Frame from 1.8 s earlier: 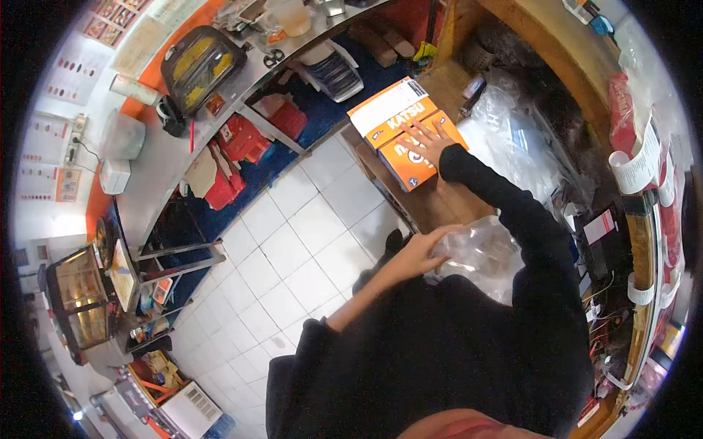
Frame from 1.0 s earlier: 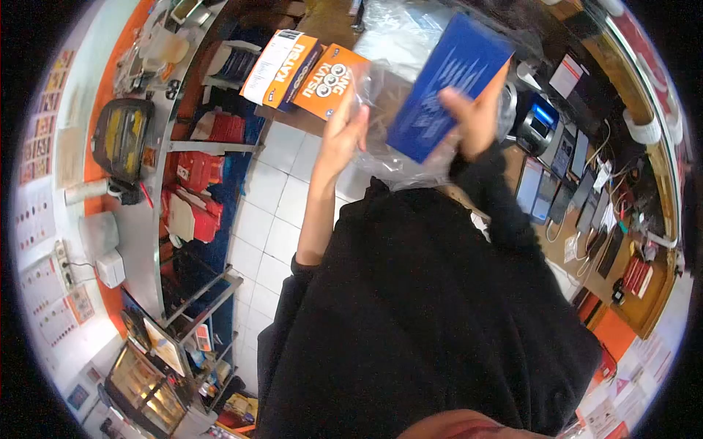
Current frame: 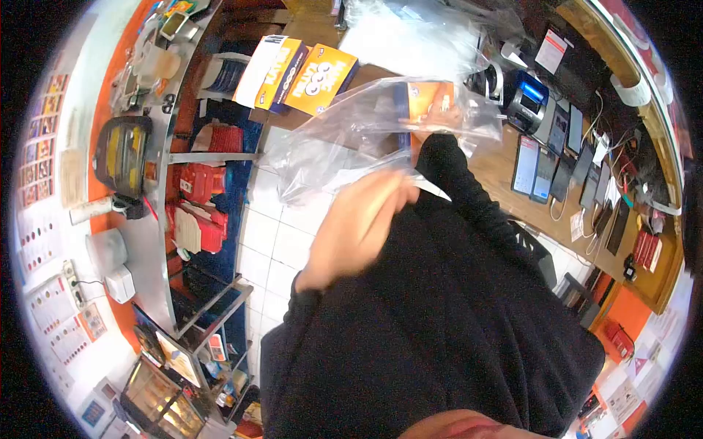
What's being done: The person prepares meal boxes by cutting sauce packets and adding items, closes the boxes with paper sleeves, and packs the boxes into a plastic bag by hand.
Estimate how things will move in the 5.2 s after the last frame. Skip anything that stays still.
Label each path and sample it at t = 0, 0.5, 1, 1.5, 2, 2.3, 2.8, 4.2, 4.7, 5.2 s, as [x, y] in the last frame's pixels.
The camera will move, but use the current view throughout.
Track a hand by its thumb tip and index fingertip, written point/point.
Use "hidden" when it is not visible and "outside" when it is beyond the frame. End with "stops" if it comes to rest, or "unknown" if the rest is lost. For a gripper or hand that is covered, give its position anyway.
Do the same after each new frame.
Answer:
orange and blue meal box: [427, 112] [475, 127] [459, 130] [438, 113] [442, 95] [438, 116] stops
orange and blue meal box: [320, 79] [320, 79] [320, 79] [320, 79] [320, 79] [320, 79] [315, 89] [396, 116] [408, 122] [408, 122]
orange meal box with receipt: [267, 71] [267, 71] [267, 71] [267, 71] [267, 71] [267, 71] [267, 71] [267, 71] [262, 74] [302, 98]
large clear plastic bag: [379, 132] [416, 131] [409, 141] [403, 138] [394, 135] [365, 133] [361, 147] [381, 113] [375, 148] [368, 134]
left hand: [397, 200]/[405, 198] [373, 112]/[376, 87] [396, 134]/[392, 111] [393, 171]/[393, 144] [395, 153]/[393, 127] [326, 174]/[282, 159] [336, 192]/[319, 195] [358, 151]/[318, 104] [350, 202]/[329, 174] [345, 197]/[324, 165]
right hand: [402, 118]/[438, 84] [448, 133]/[465, 116] [444, 146]/[472, 106] [418, 109]/[464, 83] [423, 123]/[427, 98] [355, 89]/[340, 74] [356, 88]/[322, 50] [381, 142]/[404, 99] [303, 105]/[269, 89] [331, 92]/[265, 93]

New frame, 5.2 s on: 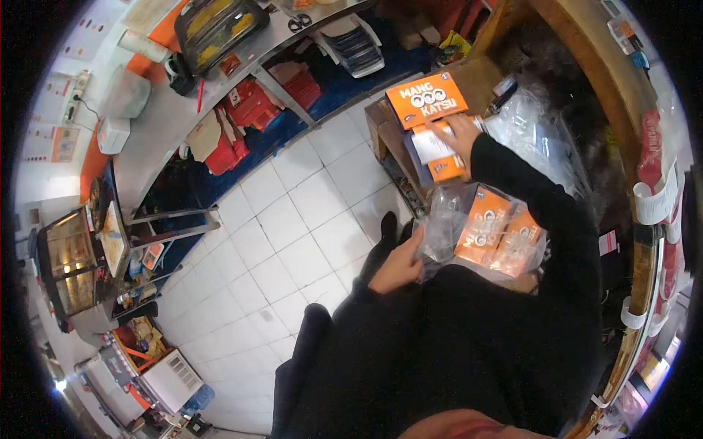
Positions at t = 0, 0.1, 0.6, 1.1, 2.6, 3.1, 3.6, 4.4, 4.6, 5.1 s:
orange meal box with receipt: [442, 150] [459, 153] [465, 154] [465, 154] [466, 155] [533, 239] [497, 234] [493, 227] stops
orange and blue meal box: [426, 100] [426, 100] [424, 100] [548, 182] [527, 246] stops
large clear plastic bag: [475, 233] [478, 233] [469, 226] [480, 230] [465, 234] [479, 229] [488, 230] [494, 234] stops
small clear plastic pouch: hidden hidden hidden hidden hidden hidden hidden hidden [568, 173] [461, 120]
left hand: [418, 262]/[421, 224] [423, 258]/[429, 220] [432, 249]/[439, 212] [443, 234]/[448, 195] [438, 286]/[446, 255] [457, 241]/[465, 196] [497, 264]/[510, 218] [520, 121]/[515, 129] [565, 177]/[571, 150] [455, 114]/[452, 117]
right hand: [465, 167]/[426, 123] [466, 167]/[436, 133] [433, 115]/[396, 91] [561, 189]/[576, 134] [452, 152]/[427, 150] [516, 252]/[578, 234] [505, 250]/[536, 226] [595, 197]/[596, 195] [579, 171]/[580, 165] [525, 88]/[528, 86]

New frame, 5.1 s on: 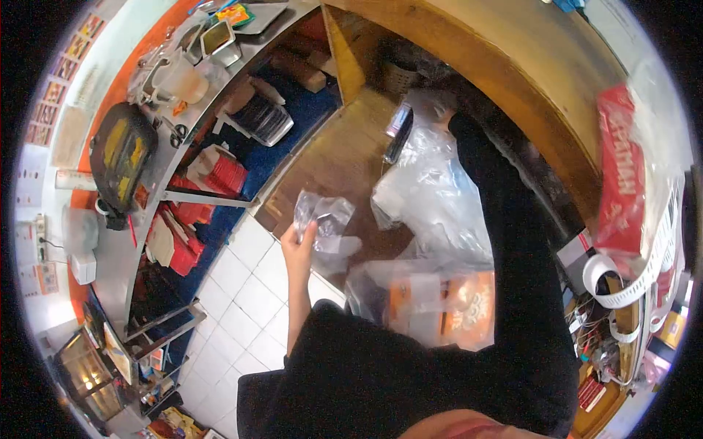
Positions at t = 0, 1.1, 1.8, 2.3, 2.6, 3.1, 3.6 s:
small clear plastic pouch: [325, 223] [356, 153] [409, 180] [344, 223] [406, 262] [428, 265] [396, 263]
small translucent plastic bag: [434, 113] [475, 117] [474, 175] [459, 207] [468, 217] [476, 247] [457, 264]
left hand: [314, 221]/[315, 223] [372, 155]/[351, 137] [427, 173]/[421, 179] [348, 213]/[345, 222] [443, 261]/[426, 243] [457, 260]/[449, 250] [441, 252]/[434, 246]
right hand: [427, 107]/[431, 101] [495, 100]/[497, 96] [482, 167]/[473, 153] [487, 164]/[482, 149] [478, 199]/[474, 182] [462, 231]/[457, 205] [463, 251]/[465, 247]

